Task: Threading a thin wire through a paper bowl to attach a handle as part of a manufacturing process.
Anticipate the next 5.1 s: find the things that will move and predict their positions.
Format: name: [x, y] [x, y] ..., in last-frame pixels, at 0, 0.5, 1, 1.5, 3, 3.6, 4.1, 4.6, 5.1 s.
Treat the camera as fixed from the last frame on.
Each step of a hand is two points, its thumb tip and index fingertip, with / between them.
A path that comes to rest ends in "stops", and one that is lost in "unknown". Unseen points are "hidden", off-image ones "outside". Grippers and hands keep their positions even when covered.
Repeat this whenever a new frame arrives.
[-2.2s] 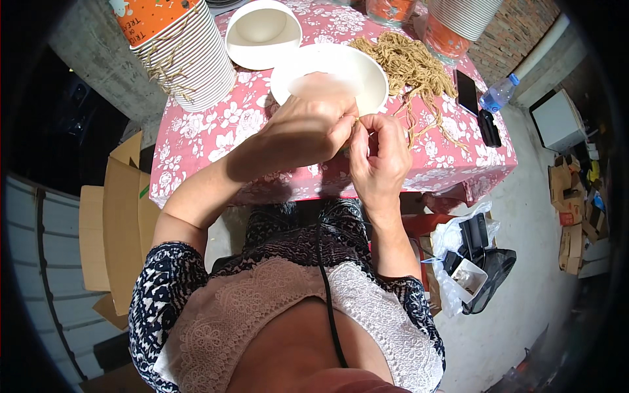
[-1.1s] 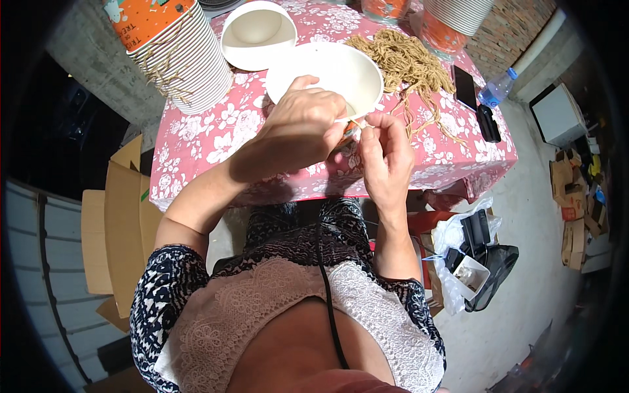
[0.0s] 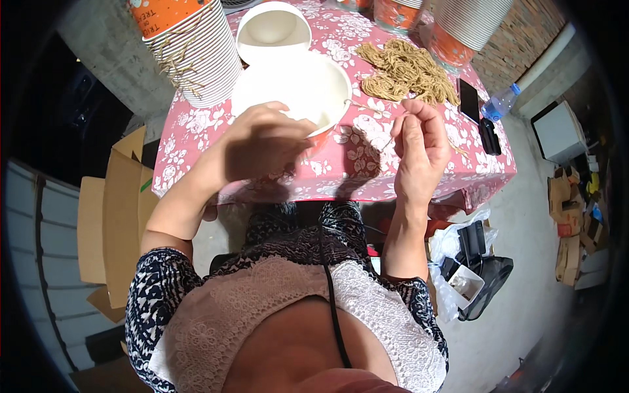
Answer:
orange paper bucket with white interior: [295, 98] [299, 117] [303, 115] [334, 95] stops
tan twine handle: [371, 107] [360, 75] [366, 78] hidden [360, 76] [362, 83] [357, 79] stops
left hand: [300, 141]/[307, 133] [341, 66]/[347, 61] [350, 75]/[350, 74] [287, 62]/[283, 64] [331, 189]/[330, 185] [310, 149]/[313, 150] [301, 150]/[306, 153] [298, 150]/[302, 154] [297, 148]/[300, 150]
right hand: [408, 115]/[400, 106] [399, 66]/[386, 54] [409, 52]/[403, 39] [427, 73]/[418, 62] [340, 184]/[343, 167] [351, 154]/[356, 160] [348, 146]/[357, 159] [347, 143]/[356, 156] [347, 134]/[354, 149]

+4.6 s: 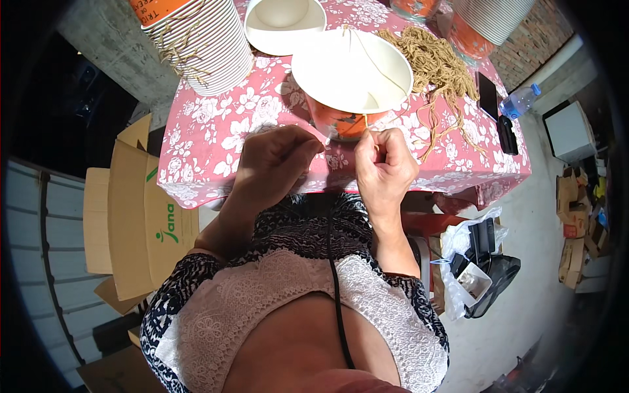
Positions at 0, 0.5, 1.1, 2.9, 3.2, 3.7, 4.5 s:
orange paper bucket with white interior: [351, 82] [351, 82] [351, 82] [362, 115] stops
tan twine handle: [378, 69] [379, 69] [381, 73] [383, 94] [385, 96] [387, 97] [390, 97]
left hand: [314, 145]/[319, 149] [314, 143]/[317, 145] [352, 86]/[355, 79] [383, 109]/[375, 112] [386, 108]/[380, 112] [383, 111]/[378, 107] [389, 109]/[383, 103]
right hand: [367, 138]/[377, 153] [367, 128]/[375, 145] [367, 129]/[373, 140] [408, 83]/[408, 72] [394, 114]/[397, 107] [401, 123]/[405, 123] [385, 120]/[397, 117]

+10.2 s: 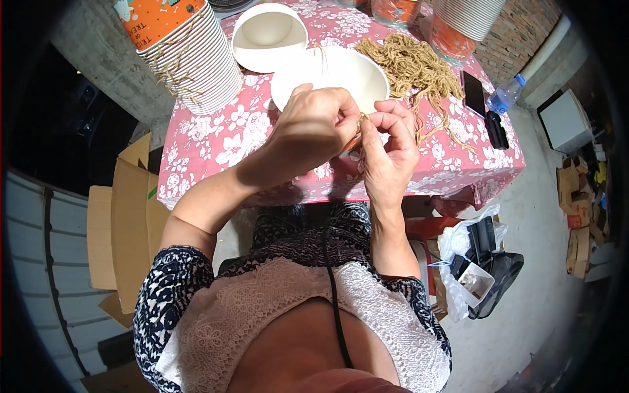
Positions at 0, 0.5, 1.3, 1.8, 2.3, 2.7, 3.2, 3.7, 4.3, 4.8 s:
right hand: [362, 122]/[367, 120] [362, 124]/[367, 121] [366, 125]/[375, 118] [363, 131]/[370, 124] [365, 133]/[372, 124] [362, 132]/[369, 126] [359, 132]/[367, 128] stops

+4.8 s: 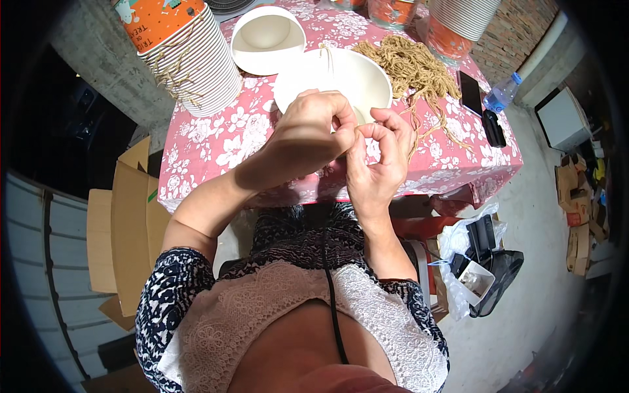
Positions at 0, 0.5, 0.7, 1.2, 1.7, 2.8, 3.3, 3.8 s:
right hand: [355, 135]/[363, 130] [356, 134]/[363, 130] [356, 135]/[363, 132] [355, 135]/[359, 134] [356, 133]/[358, 134] [362, 133]/[365, 136] [376, 135]/[375, 136] [372, 135]/[374, 135]

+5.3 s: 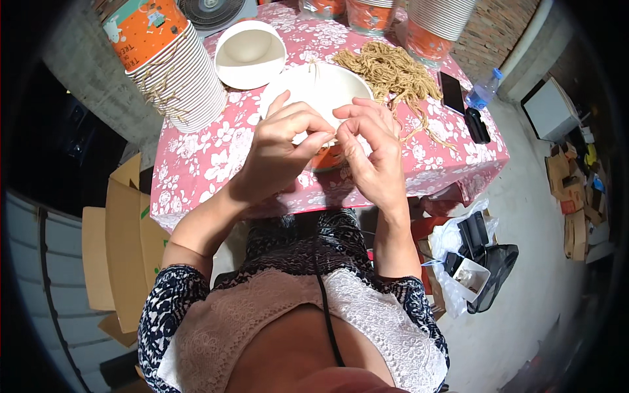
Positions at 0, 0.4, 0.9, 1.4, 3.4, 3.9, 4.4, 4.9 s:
orange paper bucket with white interior: [322, 103] [324, 103] [320, 106] [307, 118] [134, 142] [94, 50] [145, 34] [122, 21]
tan twine handle: [332, 133] [337, 137] [343, 109] [329, 101] [133, 187] hidden hidden hidden
left hand: [324, 135]/[324, 137] [323, 141]/[321, 145] [321, 139]/[321, 139] [267, 129]/[266, 114] [98, 166]/[101, 184] [95, 15]/[93, 18] outside outside
right hand: [338, 136]/[342, 134] [346, 133]/[349, 136] [373, 118]/[367, 131] [343, 150]/[350, 149] [365, 129]/[357, 118] [377, 125]/[370, 135] [372, 128]/[365, 138] [371, 129]/[363, 137]

